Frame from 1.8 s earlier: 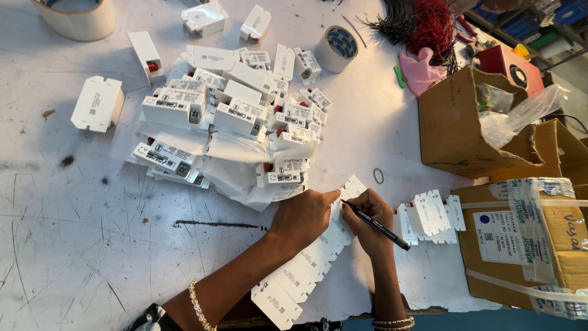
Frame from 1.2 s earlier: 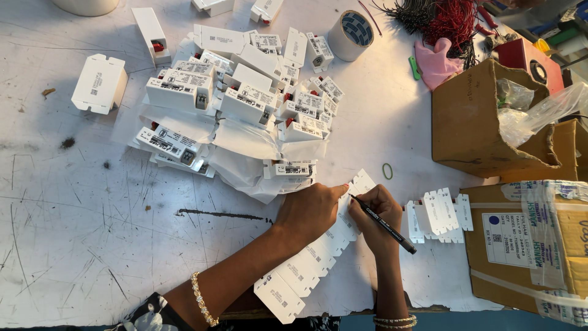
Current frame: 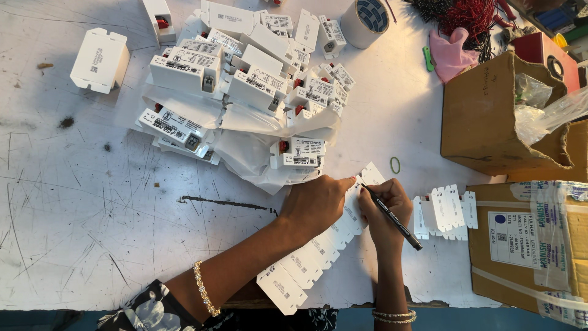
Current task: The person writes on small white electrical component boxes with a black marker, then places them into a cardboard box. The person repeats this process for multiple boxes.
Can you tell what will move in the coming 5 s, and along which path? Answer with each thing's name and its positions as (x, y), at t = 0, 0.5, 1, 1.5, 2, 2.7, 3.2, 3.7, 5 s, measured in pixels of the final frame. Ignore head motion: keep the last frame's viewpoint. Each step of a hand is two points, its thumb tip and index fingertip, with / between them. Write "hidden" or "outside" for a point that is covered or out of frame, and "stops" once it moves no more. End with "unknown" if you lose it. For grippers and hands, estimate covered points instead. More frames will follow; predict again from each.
black marker: (392, 217) (392, 218) (416, 207) (406, 205) (405, 206) (407, 203) (406, 205) (406, 206) (391, 247)
left hand: (342, 191)/(352, 180) (341, 192)/(352, 178) (347, 192)/(358, 174) (345, 191)/(361, 174) (344, 190)/(361, 174) (344, 191)/(361, 174) (344, 191)/(360, 174) (344, 192)/(360, 175) (350, 231)/(388, 196)
right hand: (362, 189)/(369, 195) (363, 190)/(368, 195) (381, 183)/(384, 185) (372, 183)/(377, 186) (371, 182)/(378, 186) (374, 180)/(378, 182) (374, 179)/(380, 182) (374, 179)/(380, 184) (356, 230)/(361, 225)

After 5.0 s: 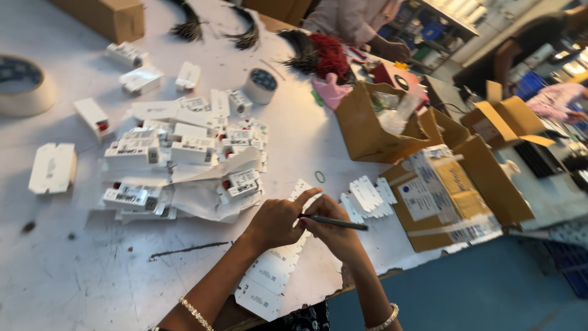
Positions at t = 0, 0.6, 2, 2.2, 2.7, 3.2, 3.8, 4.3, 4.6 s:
black marker: (334, 222) (287, 192) (225, 211) (232, 231) (123, 213) outside outside outside (22, 132)
batch of marked white component boxes: (277, 255) (282, 260) (287, 225) (291, 227) (302, 189) (340, 179) (354, 184) stops
white component box: (52, 168) (52, 168) (52, 168) (52, 168) (52, 168) (52, 168) (52, 168) (52, 168) (26, 164)
white component box: (187, 77) (187, 77) (187, 77) (187, 77) (187, 77) (187, 77) (187, 77) (187, 77) (184, 48)
left hand: (303, 224)/(317, 188) (290, 201)/(296, 186) (236, 227)/(234, 240) (244, 246)/(249, 263) (157, 232)/(172, 257) outside outside (6, 129)/outside (62, 161)/outside
right hand: (305, 220)/(308, 216) (279, 292)/(307, 234) (274, 246)/(294, 202) (264, 268)/(285, 207) (269, 203)/(292, 169) (306, 172)/(336, 153) (203, 93)/(191, 72) (191, 97)/(170, 74) (180, 72)/(191, 48)

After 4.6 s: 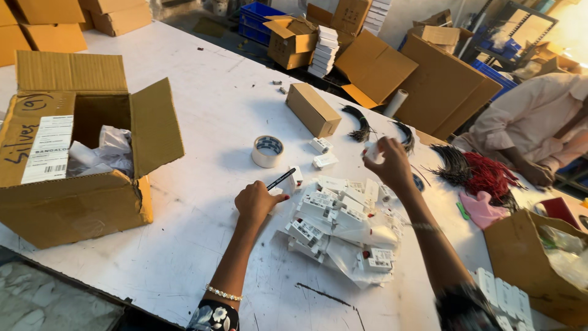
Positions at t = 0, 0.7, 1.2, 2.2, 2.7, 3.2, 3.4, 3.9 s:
black marker: (279, 180) (297, 236) (348, 287) (288, 155) (374, 311) (294, 183) (293, 180) (284, 182)
white component box: (274, 196) (292, 264) (352, 330) (362, 317) (370, 329) stops
white component box: (372, 152) (379, 327) outside (389, 326) stops
white component box: (297, 178) (297, 178) (297, 178) (289, 177) (395, 311) (402, 312) (403, 320) (403, 320)
left hand: (288, 199)/(262, 195) (309, 267)/(282, 263) (358, 312)/(336, 297) (294, 167)/(282, 175) (380, 323)/(386, 293) (309, 177)/(317, 191) (303, 172)/(306, 199) (292, 171)/(297, 197)
right hand: (365, 164)/(376, 152) (354, 330)/(376, 304) outside/(366, 310) (350, 329)/(374, 319) (396, 314)/(400, 294) (407, 295)/(409, 301) (402, 218)/(408, 226) (389, 177)/(386, 181)

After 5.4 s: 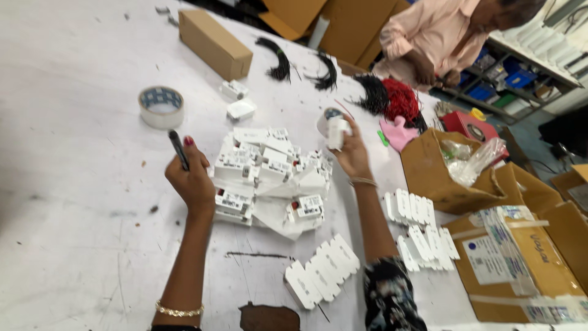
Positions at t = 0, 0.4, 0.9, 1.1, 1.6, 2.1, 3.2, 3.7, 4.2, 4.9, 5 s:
black marker: (179, 152) (177, 148) (168, 150) (166, 154) (175, 148) (176, 151) (312, 295) (266, 284) (265, 285) (284, 287) (290, 288)
white component box: (336, 132) (360, 242) (357, 253) (357, 253) (357, 253) (357, 253) (357, 253) (357, 253) (357, 253) (350, 248) (352, 245)
white component box: (241, 110) (241, 110) (241, 110) (241, 110) (242, 108) (354, 185) outside (388, 243) (366, 234) (355, 232) (357, 229)
white component box: (233, 90) (233, 90) (233, 90) (233, 90) (229, 95) (383, 205) outside outside (275, 307) (291, 306) (296, 304)
left hand: (188, 140)/(204, 167) (189, 139)/(207, 170) (179, 143)/(199, 166) (174, 145)/(195, 168) (182, 146)/(196, 166) (187, 143)/(203, 165) (337, 321)/(314, 320) (280, 298)/(246, 319) (273, 295)/(251, 323) (286, 302)/(277, 323) (293, 304)/(283, 322)
right hand: (340, 134)/(341, 119) (362, 229)/(356, 227) (331, 158)/(328, 149) (261, 123)/(238, 100) (230, 111)/(231, 93) (399, 188)/(369, 176) outside/(334, 328) (379, 251)/(384, 229) (364, 227)/(368, 220) (357, 231)/(353, 213) (357, 226)/(354, 209)

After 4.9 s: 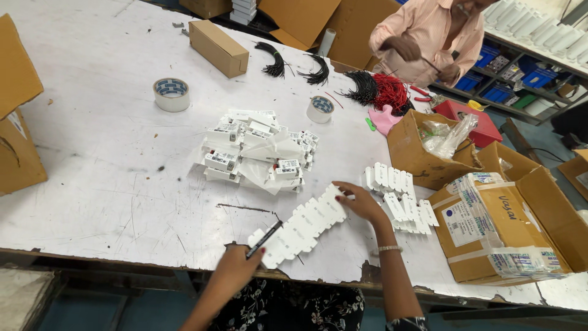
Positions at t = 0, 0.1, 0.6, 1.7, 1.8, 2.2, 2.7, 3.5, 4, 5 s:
black marker: (264, 240) (269, 241) (263, 230) (250, 215) (249, 214) (224, 211) (258, 213) (292, 269) (337, 251) (318, 260)
white component box: (280, 244) (284, 243) (303, 235) stops
white component box: (297, 235) (299, 234) (316, 226) stops
white component box: (305, 224) (308, 223) (324, 214) stops
white component box: (315, 217) (317, 214) (332, 203) stops
white component box: (325, 210) (327, 207) (340, 194) stops
white component box: (334, 200) (336, 197) (348, 184) stops
white component box: (265, 250) (270, 250) (290, 244) stops
left hand: (264, 251)/(256, 270) (270, 253)/(262, 270) (267, 242)/(256, 256) (259, 223)/(251, 237) (257, 225)/(250, 237) (237, 223)/(237, 228) (269, 223)/(267, 227) (286, 274)/(286, 268) (276, 243)/(266, 241) (282, 238)/(281, 238)
right hand: (336, 199)/(334, 183) (337, 194)/(335, 180) (329, 229)/(325, 210) (298, 296)/(295, 266) (297, 304)/(293, 271) (313, 329)/(314, 290) outside/(294, 300) (289, 300)/(295, 273) (329, 241)/(318, 245) (296, 252)/(300, 249)

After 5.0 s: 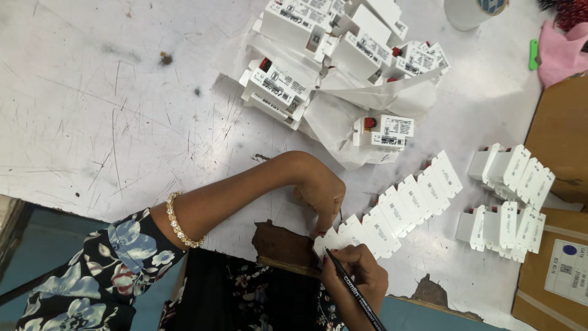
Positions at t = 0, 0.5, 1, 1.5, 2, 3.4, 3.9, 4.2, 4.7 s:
black marker: (356, 292) (356, 291) (357, 289) (358, 285) (358, 286) (384, 275) stops
left hand: (316, 235)/(313, 231) (317, 235)/(313, 227) (315, 232)/(313, 219) (314, 230)/(312, 215) (314, 230)/(315, 207) (345, 219)/(332, 207) (345, 220)/(332, 207) (345, 220)/(336, 208) (344, 220)/(331, 205)
right hand: (327, 259)/(334, 259) (327, 254)/(334, 255) (329, 252)/(336, 255) (331, 250)/(338, 251) (332, 248)/(340, 250) (351, 238)/(358, 237) (353, 237)/(360, 237) (355, 236)/(361, 236) (355, 232)/(362, 235)

